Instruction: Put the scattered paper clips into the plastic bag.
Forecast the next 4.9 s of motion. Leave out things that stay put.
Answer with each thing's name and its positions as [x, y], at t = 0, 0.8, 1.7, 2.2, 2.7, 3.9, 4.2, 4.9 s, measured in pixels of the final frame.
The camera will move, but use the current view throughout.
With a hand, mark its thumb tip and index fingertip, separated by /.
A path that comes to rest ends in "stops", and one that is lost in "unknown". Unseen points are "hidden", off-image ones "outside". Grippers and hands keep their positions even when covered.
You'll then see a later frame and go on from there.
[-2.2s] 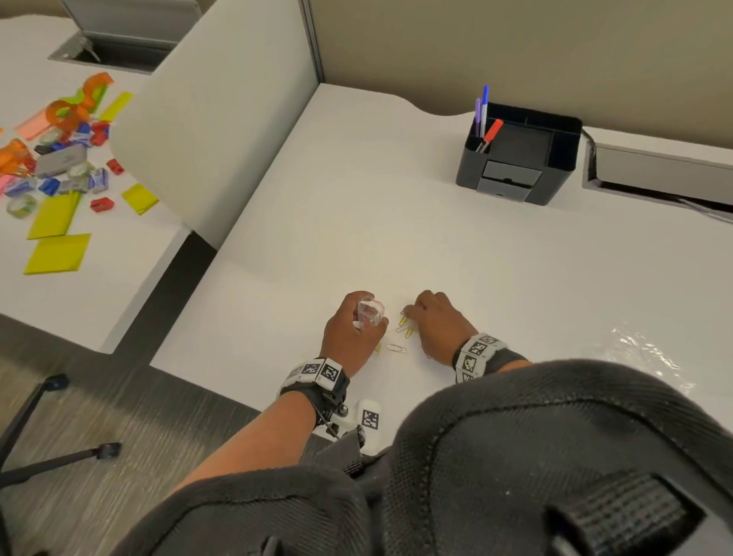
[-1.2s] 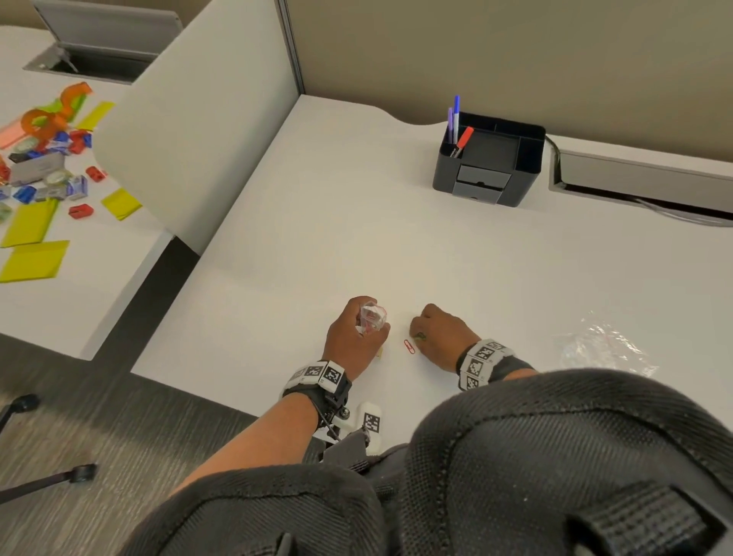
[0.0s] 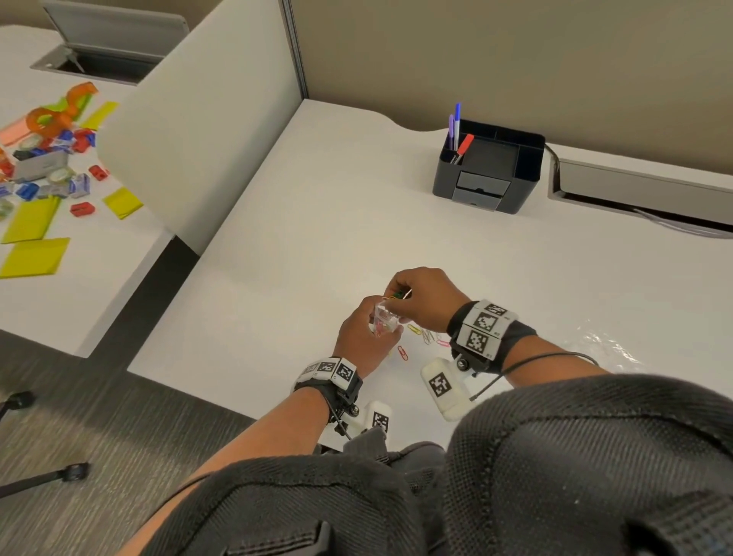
small clear zip bag: [385, 320] [384, 318] [372, 314] [373, 309] [373, 306] [362, 318] stops
left hand: [399, 325]/[386, 299] [397, 326]/[390, 298] [384, 321]/[378, 297] [385, 317]/[379, 293] [387, 312]/[379, 288] [374, 327]/[367, 302] [376, 328]/[368, 302] [374, 333]/[366, 308]
right hand: [388, 301]/[389, 301] [432, 332]/[445, 319] [408, 325]/[402, 324] [409, 312]/[411, 313] [394, 274]/[396, 278] [390, 352]/[395, 326] [386, 352]/[390, 337] [410, 338]/[409, 337]

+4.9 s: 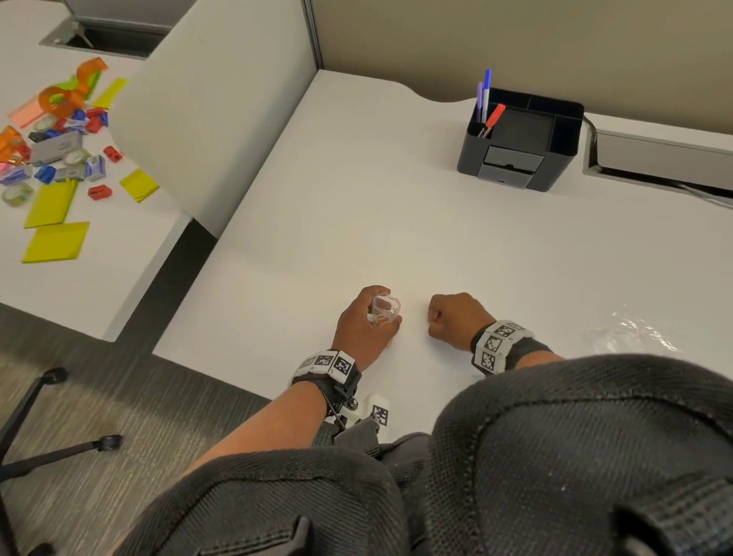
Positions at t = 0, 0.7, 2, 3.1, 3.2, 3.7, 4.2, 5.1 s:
small clear zip bag: [384, 310] [406, 310] [401, 306] [387, 311] [386, 313] [384, 313] [389, 315] [386, 305]
white paper clip: hidden hidden [424, 338] [426, 332] [427, 332] [430, 330] [434, 329] [437, 302]
left hand: [397, 319]/[389, 293] [421, 319]/[412, 291] [414, 315]/[406, 289] [401, 319]/[391, 293] [401, 321]/[391, 294] [397, 321]/[388, 294] [402, 324]/[394, 297] [400, 314]/[390, 288]
right hand: [433, 324]/[433, 323] [416, 288]/[416, 288] [436, 288]/[433, 291] [420, 336]/[431, 324] [419, 338]/[430, 322] [418, 337]/[432, 328] [426, 328]/[439, 320] [425, 322]/[437, 317]

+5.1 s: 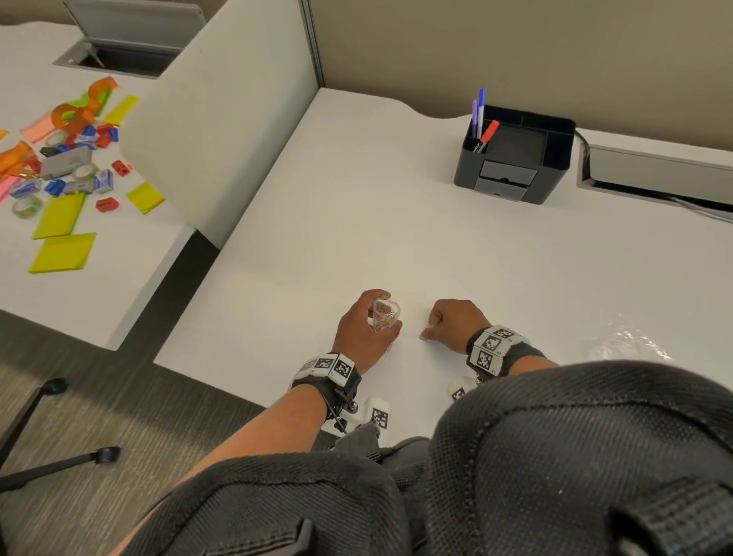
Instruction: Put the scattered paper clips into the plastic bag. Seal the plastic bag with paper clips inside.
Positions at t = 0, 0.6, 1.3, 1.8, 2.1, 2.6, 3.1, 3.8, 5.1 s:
small clear zip bag: [384, 314] [420, 306] [484, 305] [476, 307] [480, 302] [485, 304] [496, 307] [510, 301] [495, 298]
white paper clip: [434, 311] [435, 289] hidden hidden hidden hidden hidden hidden hidden
left hand: [398, 324]/[388, 297] [436, 314]/[426, 287] [479, 303]/[476, 291] [483, 294]/[469, 293] [478, 288]/[469, 292] [494, 294]/[493, 284] [496, 297]/[498, 294] [492, 293]/[487, 295] [487, 277]/[493, 278]
right hand: [423, 331]/[435, 327] [433, 289]/[433, 289] [499, 290]/[504, 299] [500, 294]/[499, 298] [503, 294]/[499, 297] [502, 291]/[500, 294] [509, 292]/[503, 295] [531, 285]/[528, 288] [526, 281]/[522, 284]

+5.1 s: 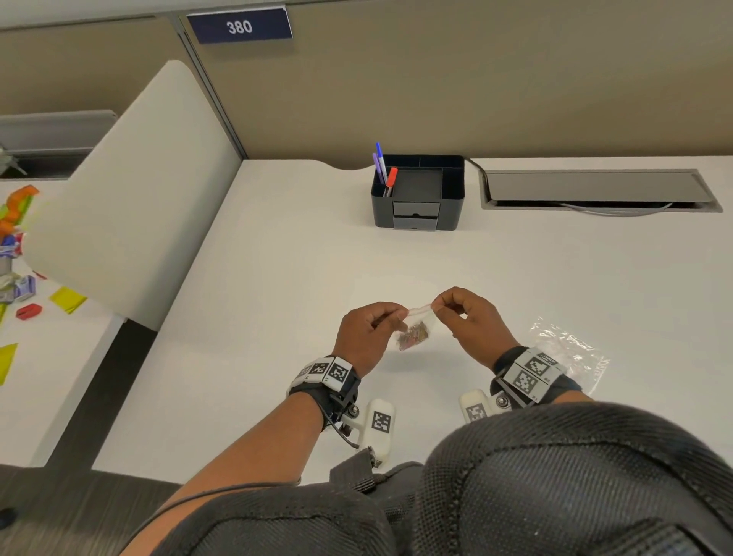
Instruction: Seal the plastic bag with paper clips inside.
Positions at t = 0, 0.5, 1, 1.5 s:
left hand: [401, 311]/[407, 311] [399, 314]/[402, 318] [392, 299]/[396, 306] [397, 306]/[398, 308]
right hand: [437, 308]/[435, 311] [419, 320]/[421, 323] [420, 302]/[424, 310] [414, 322]/[408, 319]

